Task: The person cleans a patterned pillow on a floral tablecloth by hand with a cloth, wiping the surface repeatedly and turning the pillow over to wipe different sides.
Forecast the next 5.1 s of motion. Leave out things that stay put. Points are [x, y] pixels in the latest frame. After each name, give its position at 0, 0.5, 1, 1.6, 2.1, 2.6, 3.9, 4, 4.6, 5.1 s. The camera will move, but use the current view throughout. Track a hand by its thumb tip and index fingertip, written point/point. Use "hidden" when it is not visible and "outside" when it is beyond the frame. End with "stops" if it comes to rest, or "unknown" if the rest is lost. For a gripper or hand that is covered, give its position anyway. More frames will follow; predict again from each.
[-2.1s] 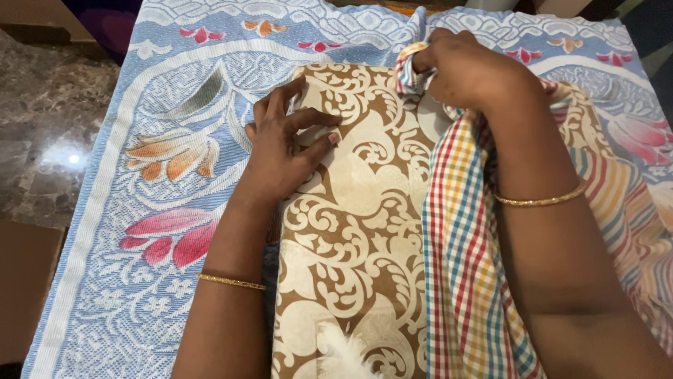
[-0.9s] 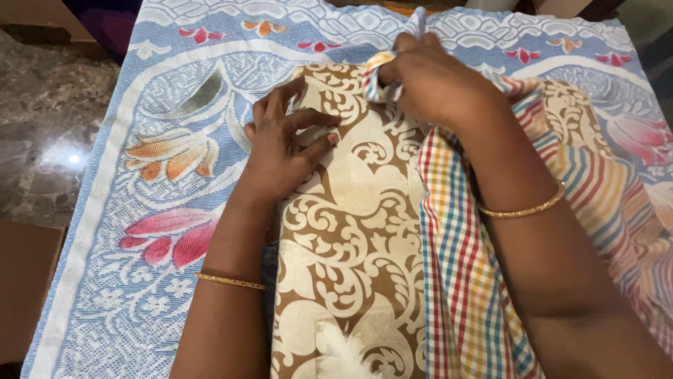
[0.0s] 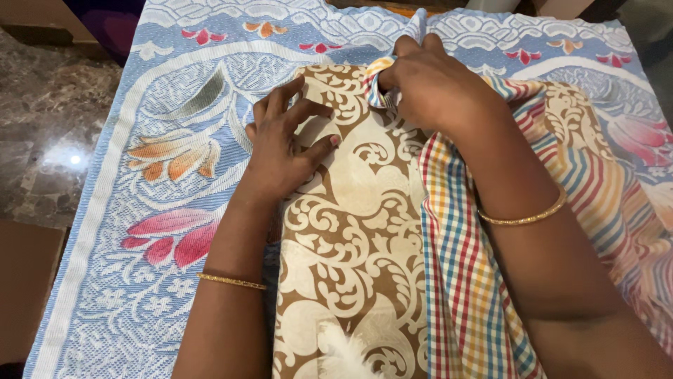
multicolored checkered cloth: [459, 213] [456, 216] [457, 223] [460, 223] [456, 225] [452, 229] [453, 227] [453, 228] [453, 230] [459, 226]
left hand: [337, 147]/[328, 116] [327, 144]/[328, 115] [315, 140]/[325, 114] [315, 139]/[326, 114] [314, 141]/[325, 115] [313, 143]/[325, 115] [343, 155]/[328, 115] [342, 155]/[328, 115] [335, 149]/[326, 116] [334, 148]/[326, 117]
right hand: [413, 107]/[378, 88] [405, 119]/[369, 97] [399, 140]/[358, 122] [407, 141]/[369, 121] [404, 140]/[372, 119] [393, 151]/[360, 138] [404, 137]/[363, 119] [400, 138]/[363, 119] [397, 147]/[360, 129] [408, 140]/[376, 119]

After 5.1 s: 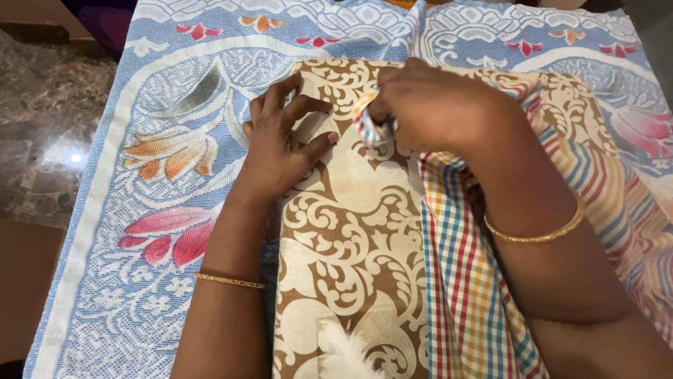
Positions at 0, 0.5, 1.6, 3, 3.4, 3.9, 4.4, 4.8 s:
multicolored checkered cloth: [461, 221] [461, 224] [466, 213] [462, 208] [453, 212] [451, 210] [471, 203] [470, 204]
right hand: [409, 134]/[377, 114] [412, 138]/[383, 122] [433, 105]/[413, 84] [436, 92]/[414, 69] [407, 102]/[383, 82] [407, 95]/[380, 76] [448, 89]/[422, 59] [451, 85]/[426, 60]

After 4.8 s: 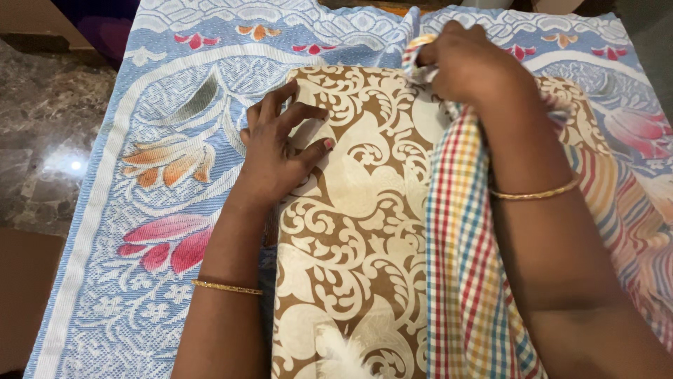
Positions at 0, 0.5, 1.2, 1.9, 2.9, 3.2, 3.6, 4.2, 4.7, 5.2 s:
multicolored checkered cloth: [467, 204] [458, 208] [459, 208] [462, 210] [455, 206] [454, 207] [449, 211] [459, 210] [478, 211] [501, 230]
left hand: [329, 150]/[322, 117] [330, 149]/[322, 117] [350, 160]/[354, 149] [347, 162]/[353, 149] [348, 162]/[352, 150] [347, 162]/[351, 149] [347, 163]/[352, 149] [347, 163]/[352, 149] [351, 163]/[351, 150] [353, 160]/[356, 148]
right hand: [444, 86]/[419, 61] [426, 93]/[398, 66] [427, 96]/[401, 69] [433, 90]/[412, 73] [427, 94]/[396, 67] [423, 97]/[387, 68] [412, 97]/[381, 76] [434, 97]/[401, 73] [457, 86]/[434, 65] [480, 111]/[465, 91]

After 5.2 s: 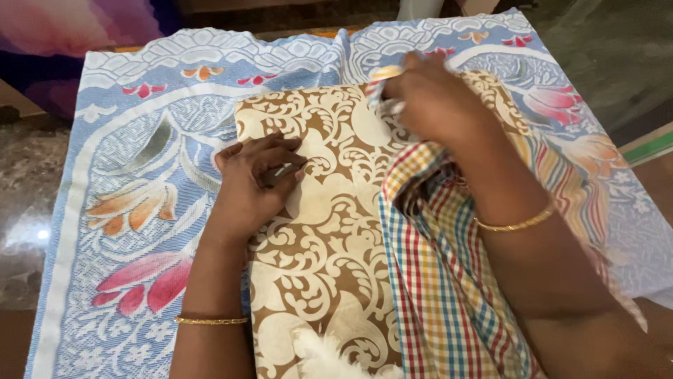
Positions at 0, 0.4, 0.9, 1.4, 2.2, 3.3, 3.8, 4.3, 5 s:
multicolored checkered cloth: [447, 216] [437, 218] [431, 227] [433, 229] [427, 231] [318, 213] [306, 239] [376, 188] [505, 256]
right hand: [407, 114]/[391, 98] [380, 127]/[369, 115] [364, 127]/[353, 124] [372, 125]/[363, 125] [362, 128]/[361, 128] [267, 176]/[268, 169] [264, 174]/[262, 164] [233, 185]/[228, 172] unknown

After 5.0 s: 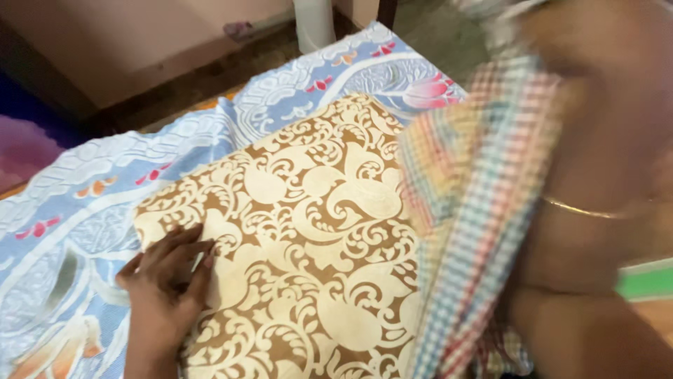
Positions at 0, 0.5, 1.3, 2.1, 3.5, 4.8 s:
multicolored checkered cloth: [448, 257] [583, 295] [452, 182] [451, 178] [471, 180] [444, 178]
left hand: [211, 260]/[209, 244] [216, 252]/[215, 237] [254, 254]/[240, 230] [254, 254]/[243, 230] [254, 253]/[244, 228] [248, 255]/[236, 231]

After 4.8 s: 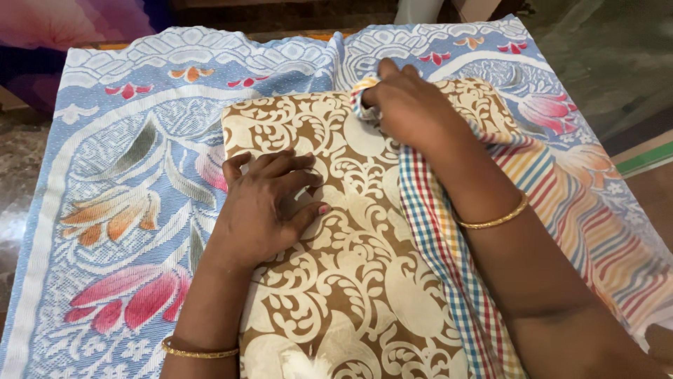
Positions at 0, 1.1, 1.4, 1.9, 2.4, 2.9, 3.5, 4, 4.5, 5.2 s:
multicolored checkered cloth: [531, 189] [521, 189] [528, 187] [528, 190] [521, 193] [511, 195] [521, 196] [515, 199] [504, 201] [510, 199]
left hand: [321, 210]/[315, 184] [321, 209]/[313, 181] [320, 209]/[312, 182] [321, 209]/[311, 183] [276, 182]/[281, 160] [259, 182]/[267, 127] [267, 186]/[269, 128] [259, 186]/[269, 128] [259, 184]/[268, 130] [273, 183]/[272, 134]
right hand: [379, 125]/[369, 110] [361, 143]/[335, 133] [369, 133]/[356, 115] [365, 153]/[350, 135] [365, 154]/[327, 138] [345, 161]/[313, 150] [364, 159]/[330, 146] [354, 175]/[326, 162] [321, 201]/[309, 181] [350, 176]/[321, 164]

